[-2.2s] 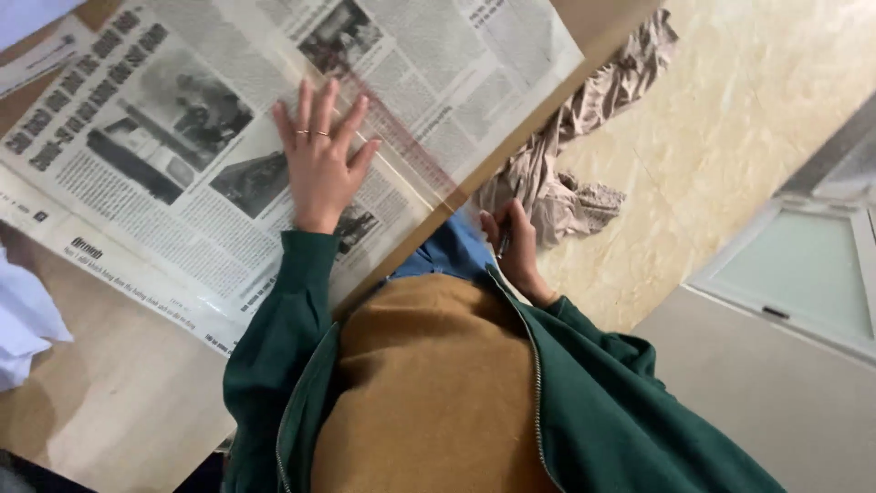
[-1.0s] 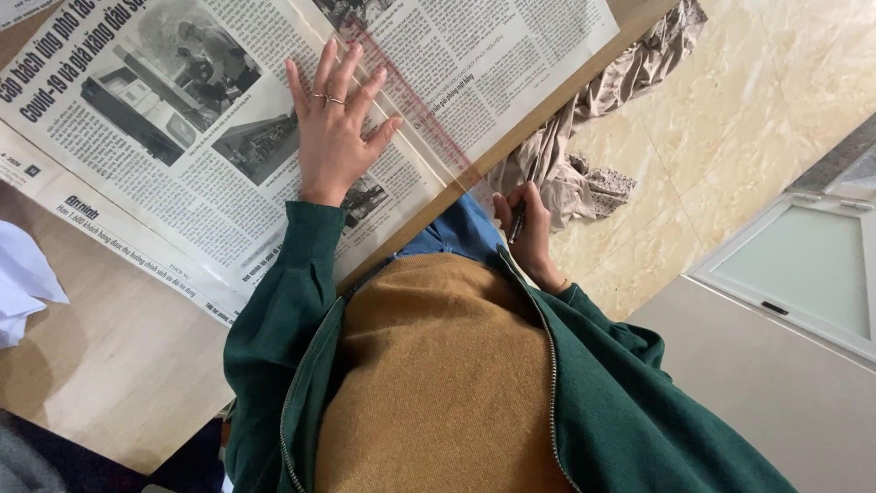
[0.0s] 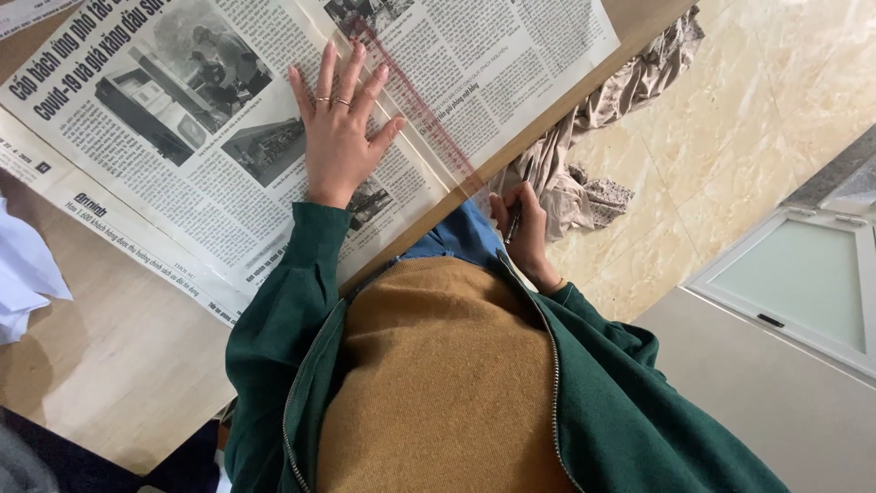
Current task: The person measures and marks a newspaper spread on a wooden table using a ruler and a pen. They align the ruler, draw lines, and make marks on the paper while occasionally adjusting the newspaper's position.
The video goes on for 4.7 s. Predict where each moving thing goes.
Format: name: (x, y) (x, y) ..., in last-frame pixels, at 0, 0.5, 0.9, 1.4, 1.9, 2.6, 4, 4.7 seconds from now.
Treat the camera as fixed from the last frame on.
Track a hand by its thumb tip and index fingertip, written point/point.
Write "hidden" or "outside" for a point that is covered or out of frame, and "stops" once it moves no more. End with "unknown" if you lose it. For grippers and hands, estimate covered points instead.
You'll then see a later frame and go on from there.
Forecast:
long clear ruler with red markings: (493, 216) (492, 217) (492, 217) (492, 216) (491, 216) (487, 216) (474, 214) (256, 209)
black pen: (515, 219) (513, 218) (513, 218) (512, 218) (513, 218) (542, 169) (474, 124) (424, 265)
left hand: (408, 113)/(388, 66) (407, 113)/(384, 61) (407, 113)/(384, 61) (406, 112)/(384, 62) (406, 112)/(385, 63) (407, 111)/(381, 68) (411, 120)/(376, 71) (295, 289)/(336, 257)
right hand: (493, 196)/(509, 209) (491, 195)/(506, 208) (492, 194)/(508, 208) (491, 197)/(507, 208) (492, 196)/(506, 208) (536, 171)/(528, 160) (466, 128)/(467, 125) (381, 249)/(370, 239)

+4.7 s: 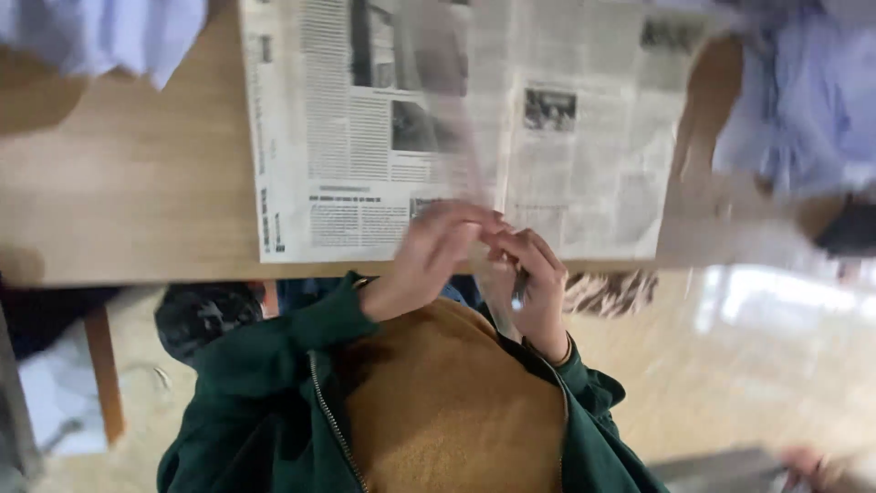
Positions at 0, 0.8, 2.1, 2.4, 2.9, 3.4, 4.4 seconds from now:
long clear ruler with red markings: (463, 157) (284, 321) (279, 317) (277, 312) (253, 323) (414, 123) (420, 92)
black pen: (520, 283) (442, 182) (274, 63) (275, 58) (518, 219) (595, 139) (588, 117)
left hand: (466, 225)/(497, 228) (279, 304)/(284, 334) (277, 297)/(285, 334) (276, 297)/(283, 334) (257, 297)/(254, 311) (426, 145)/(427, 154) (347, 118)/(299, 90)
right hand: (498, 250)/(494, 238) (431, 175)/(432, 179) (259, 67)/(255, 65) (262, 60)/(263, 66) (466, 247)/(472, 192) (553, 146)/(560, 124) (559, 113)/(568, 97)

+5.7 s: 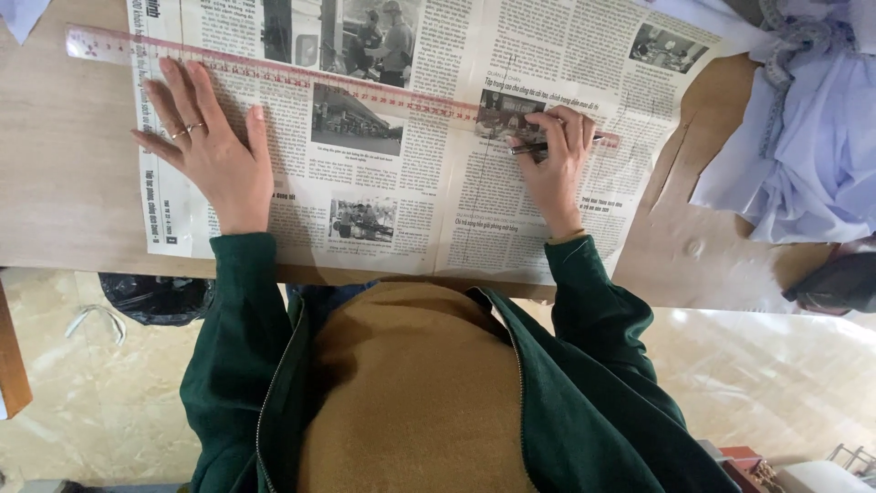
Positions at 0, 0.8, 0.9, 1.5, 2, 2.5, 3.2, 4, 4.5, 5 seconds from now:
long clear ruler with red markings: (349, 93) (355, 94) (355, 101) (364, 101) (367, 101) (366, 101) (362, 100) (425, 140) (556, 355) (567, 349)
black pen: (545, 145) (238, 26) (145, 32) (140, 25) (151, 34) (193, 25) (547, 96) (541, 315) (556, 369) (565, 346)
left hand: (257, 102)/(192, 66) (322, 81)/(189, 52) (326, 84)/(193, 55) (329, 89)/(195, 64) (332, 93)/(199, 64) (314, 73)/(198, 58) (334, 98)/(199, 61) (386, 160)/(357, 138) (566, 290)/(589, 238) (585, 258)/(593, 206)
right hand: (511, 135)/(529, 121) (225, 40)/(216, 24) (153, 27)/(137, 7) (152, 22)/(143, 11) (158, 36)/(147, 15) (183, 42)/(189, 38) (526, 100)/(524, 98) (517, 296)/(521, 276) (546, 350)/(546, 353) (559, 334)/(559, 330)

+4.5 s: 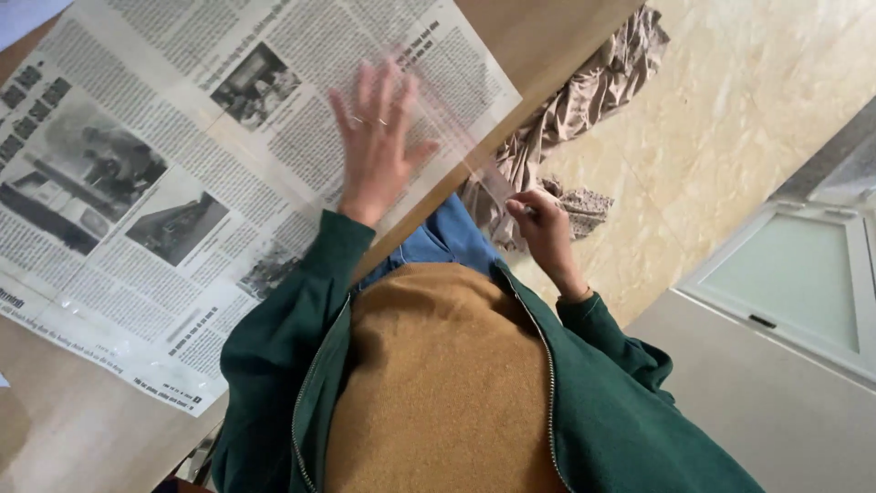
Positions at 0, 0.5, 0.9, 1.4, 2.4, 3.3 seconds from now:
long clear ruler with red markings: (509, 203) (512, 189) (501, 174) (499, 175) (492, 175) (482, 179)
black pen: (530, 211) (520, 184) (509, 166) (505, 163) (529, 120) outside
left hand: (447, 148)/(418, 83) (424, 107)/(387, 55) (422, 107)/(393, 51) (421, 106)/(387, 51) (434, 106)/(388, 51) (441, 119)/(386, 56)
right hand: (505, 205)/(510, 207) (503, 181)/(501, 177) (488, 162)/(505, 166) (484, 161)/(495, 163) (520, 119)/(517, 124) outside

